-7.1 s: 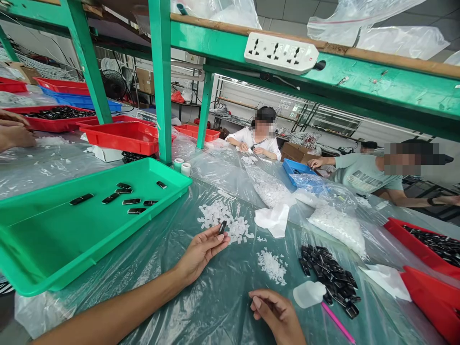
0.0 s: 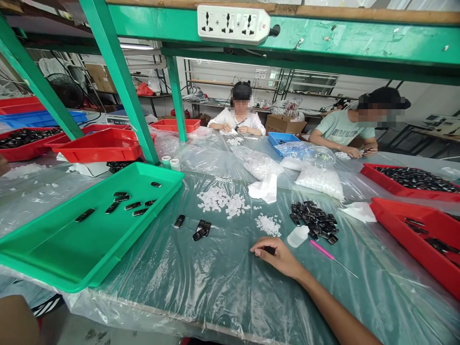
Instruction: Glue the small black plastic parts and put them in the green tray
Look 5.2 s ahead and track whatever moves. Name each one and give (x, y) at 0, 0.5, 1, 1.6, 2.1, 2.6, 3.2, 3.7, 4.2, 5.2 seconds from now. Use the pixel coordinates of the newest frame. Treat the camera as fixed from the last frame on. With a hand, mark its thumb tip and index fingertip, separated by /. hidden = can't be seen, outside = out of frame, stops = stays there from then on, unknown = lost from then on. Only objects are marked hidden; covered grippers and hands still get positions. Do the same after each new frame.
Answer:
small black plastic part: (206, 228) (206, 228) (207, 228) (244, 213) (243, 215) (243, 224) (246, 230) (248, 232) stops
translucent glue bottle: (298, 236) (298, 236) (298, 236) (298, 236) (298, 236) (295, 234) (296, 219) (304, 218) (299, 219) (289, 224)
right hand: (257, 250)/(252, 253) (258, 258)/(252, 262) (258, 259)/(252, 266) (293, 240)/(286, 240) (325, 235)/(316, 227) (293, 241)/(290, 231) (291, 230)/(288, 213) (310, 220)/(297, 220) (306, 220)/(295, 219) (298, 223)/(287, 226)

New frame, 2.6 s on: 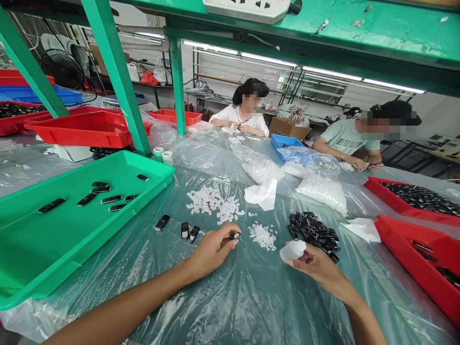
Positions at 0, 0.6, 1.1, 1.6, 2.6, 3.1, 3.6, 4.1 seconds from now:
small black plastic part: (233, 235) (236, 240) (238, 242) (239, 245) (241, 245) (241, 248) stops
translucent glue bottle: (293, 251) (296, 236) (306, 235) (299, 235) (287, 240) (273, 246) (273, 251) (273, 254)
left hand: (238, 240)/(242, 235) (242, 247)/(241, 237) (242, 251)/(241, 239) (244, 254)/(244, 240) (246, 252)/(248, 243) (245, 253)/(249, 246) (245, 256)/(251, 250) (247, 256)/(251, 252)
right hand: (289, 258)/(285, 245) (288, 248)/(286, 225) (311, 237)/(296, 235) (306, 236)/(294, 233) (296, 239)/(284, 240) (282, 243)/(277, 247) (277, 250)/(269, 244) (275, 256)/(273, 247)

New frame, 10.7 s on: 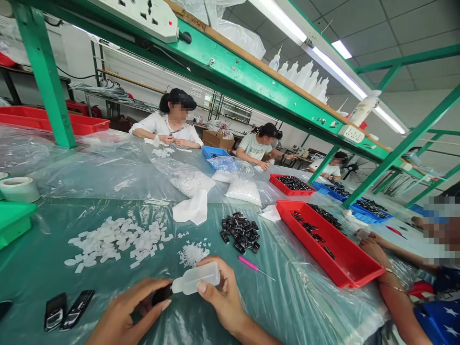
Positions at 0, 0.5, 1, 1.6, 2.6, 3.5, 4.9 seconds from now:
small black plastic part: (162, 293) (162, 294) (160, 298) (159, 300) (159, 301) (159, 297) (157, 302)
left hand: (170, 299)/(173, 283) (169, 301)/(173, 285) (167, 301)/(173, 289) (167, 307)/(173, 294) (167, 306)/(172, 292) (165, 305)/(173, 289) (167, 306)/(168, 299)
right hand: (200, 287)/(200, 270) (201, 287)/(200, 271) (206, 271)/(197, 271) (202, 284)/(200, 271) (201, 285)/(201, 272) (214, 266)/(204, 263) (202, 284)/(199, 275)

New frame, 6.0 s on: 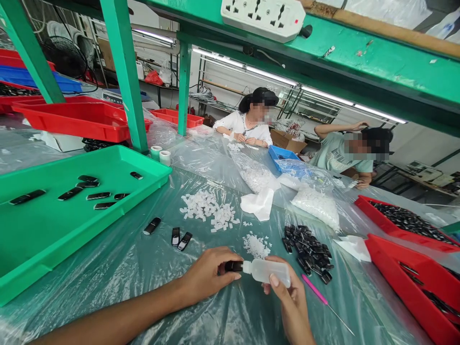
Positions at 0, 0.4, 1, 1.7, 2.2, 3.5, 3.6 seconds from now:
small black plastic part: (233, 266) (234, 264) (231, 267) (234, 252) hidden (235, 264) (234, 264)
translucent glue bottle: (269, 272) (273, 268) (275, 265) (274, 258) (276, 257) (269, 266) (270, 266)
left hand: (241, 274)/(247, 266) (241, 273)/(247, 263) (242, 278)/(236, 270) (240, 260)/(240, 250) unknown
right hand: (272, 272)/(268, 262) (278, 268)/(269, 259) (284, 260)/(271, 254) (286, 256)/(270, 253) (287, 255)/(271, 252) (275, 265)/(265, 259) (275, 265)/(265, 259)

